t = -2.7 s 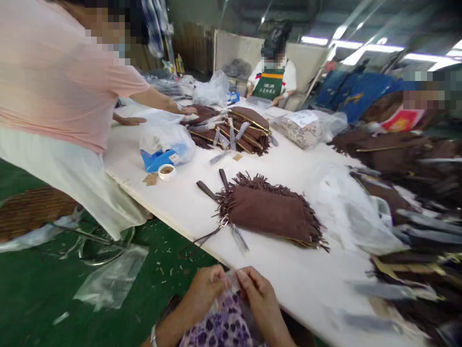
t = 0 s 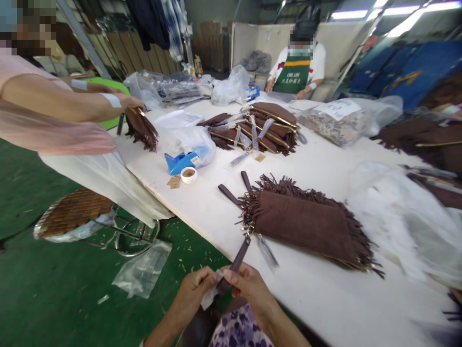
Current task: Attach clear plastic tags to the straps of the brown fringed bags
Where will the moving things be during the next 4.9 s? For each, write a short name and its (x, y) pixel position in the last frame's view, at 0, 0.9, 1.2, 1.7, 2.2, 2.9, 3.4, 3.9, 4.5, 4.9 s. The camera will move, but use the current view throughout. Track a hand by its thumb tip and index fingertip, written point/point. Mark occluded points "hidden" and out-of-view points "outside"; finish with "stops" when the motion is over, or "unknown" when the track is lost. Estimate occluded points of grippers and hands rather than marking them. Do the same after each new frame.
brown fringed bag: (303, 226) (304, 222) (304, 220) (304, 221) (303, 221) (298, 226) (299, 229) (297, 230) (296, 231) (294, 234)
clear plastic sleeve: (211, 292) (220, 289) (221, 288) (221, 289) (228, 284) (207, 311) (222, 305) (232, 297) (234, 297) (241, 302)
left hand: (218, 273)/(217, 288) (221, 285)/(222, 298) (222, 289)/(222, 295) (224, 288)/(221, 294) (230, 279)/(227, 289) (212, 304)/(206, 319) (233, 284)/(229, 299) (244, 271)/(242, 282) (243, 273)/(242, 287) (255, 269)/(254, 284)
right hand: (227, 270)/(224, 273) (243, 254)/(239, 258) (240, 255)/(237, 260) (238, 257)/(238, 263) (239, 259)/(235, 261) (247, 252)/(241, 265) (244, 258)/(246, 271) (250, 259)/(247, 272) (254, 259)/(253, 275) (259, 272)/(258, 285)

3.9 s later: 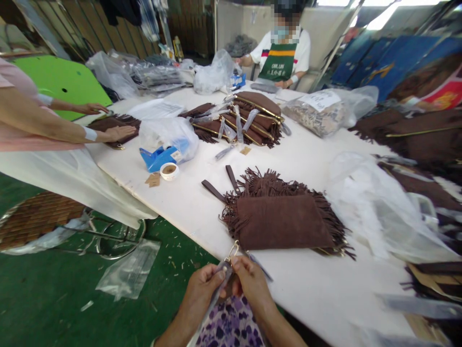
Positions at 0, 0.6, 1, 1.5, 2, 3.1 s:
clear plastic sleeve: (214, 297) (217, 296) (223, 301) (223, 298) (224, 298) (229, 293)
left hand: (227, 269)/(225, 279) (226, 271)/(226, 284) (237, 266)/(236, 281) (237, 265)/(238, 273) (241, 260)/(241, 270) (234, 259)/(232, 268)
right hand: (233, 257)/(230, 269) (237, 256)/(236, 271) (242, 269)/(241, 281) (245, 272)/(240, 259) (246, 272)/(238, 272) (249, 260)/(245, 259)

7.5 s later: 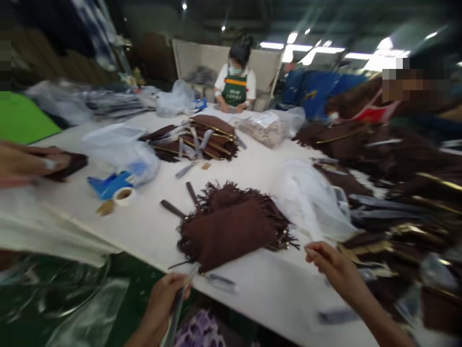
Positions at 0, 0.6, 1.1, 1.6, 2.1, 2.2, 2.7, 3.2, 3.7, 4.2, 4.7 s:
brown fringed bag: (230, 234) (222, 236) (222, 235) (223, 235) (221, 234) (220, 235) (222, 235) (222, 235) (221, 236) stops
clear plastic sleeve: (178, 307) (163, 332) (166, 327) (173, 318) (177, 306) (178, 306) (176, 311) (175, 319) (170, 328) (157, 340) (163, 330)
left hand: (192, 269)/(191, 277) (180, 287)/(179, 292) (176, 294)/(180, 292) (179, 287)/(182, 293) (178, 286)/(183, 290) (177, 286)/(182, 290) (176, 287)/(181, 291) (180, 289)/(181, 292) (180, 293)/(180, 293) (176, 295)/(170, 303) (175, 295)/(174, 304)
right hand: (303, 250)/(301, 251) (187, 294)/(177, 303) (186, 288)/(181, 299) (187, 290)/(183, 293) (191, 293)/(189, 281) (190, 292)/(191, 283) (186, 292)/(195, 281) (192, 293)/(192, 278) (189, 288)/(186, 266) (187, 298)/(180, 290) (189, 297)/(187, 283)

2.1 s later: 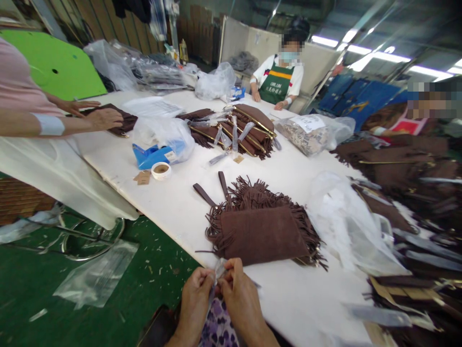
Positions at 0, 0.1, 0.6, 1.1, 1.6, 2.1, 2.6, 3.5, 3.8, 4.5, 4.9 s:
clear plastic sleeve: (213, 289) (213, 289) (211, 293) (209, 301) (206, 308) (194, 314) (199, 308) (211, 297) (200, 313) (201, 310) (194, 322)
left hand: (214, 271)/(216, 275) (214, 271)/(215, 275) (213, 271)/(214, 275) (217, 274)/(215, 277) (215, 278)/(216, 278) (213, 279)/(208, 285) (212, 279)/(210, 286) (214, 282)/(214, 287) (213, 282)/(212, 286) (212, 280)/(209, 288) (215, 281)/(213, 297)
right hand: (226, 281)/(226, 270) (226, 281)/(227, 272) (221, 279)/(228, 271) (226, 282)/(226, 267) (225, 277)/(223, 254) (220, 284)/(215, 275) (224, 285)/(222, 271) (220, 276)/(217, 295) (219, 279)/(216, 292) (218, 280)/(213, 290) (219, 283)/(212, 284)

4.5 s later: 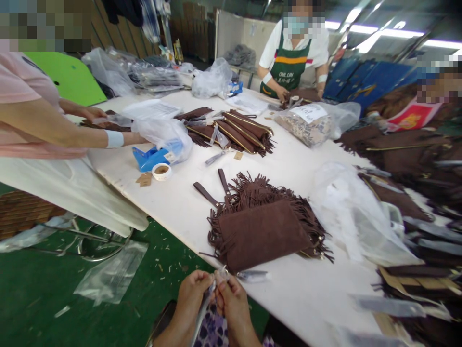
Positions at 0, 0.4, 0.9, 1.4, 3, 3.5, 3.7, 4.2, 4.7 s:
brown fringed bag: (263, 234) (261, 234) (260, 235) (258, 235) outside outside stops
clear plastic sleeve: (205, 304) (198, 315) (199, 318) (199, 321) (425, 236) hidden hidden hidden hidden
brown fringed bag: hidden hidden hidden hidden (283, 214) (283, 214) (283, 214) (277, 209) (275, 221)
left hand: (214, 274)/(212, 282) (217, 276)/(216, 291) unknown

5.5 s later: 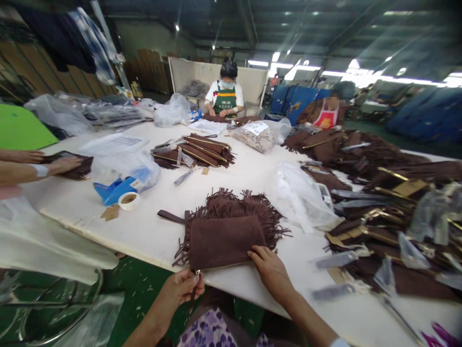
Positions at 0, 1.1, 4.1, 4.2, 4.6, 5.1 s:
brown fringed bag: (226, 241) (231, 237) hidden (232, 232) stops
clear plastic sleeve: hidden hidden (306, 215) (294, 219) (263, 260) (252, 286)
left hand: (201, 275)/(202, 279) (179, 260)/(180, 263) unknown
right hand: (261, 262)/(249, 252) (229, 247)/(220, 229) (302, 203)/(305, 212) (296, 212)/(299, 220) (279, 256)/(280, 265) (262, 286)/(265, 294)

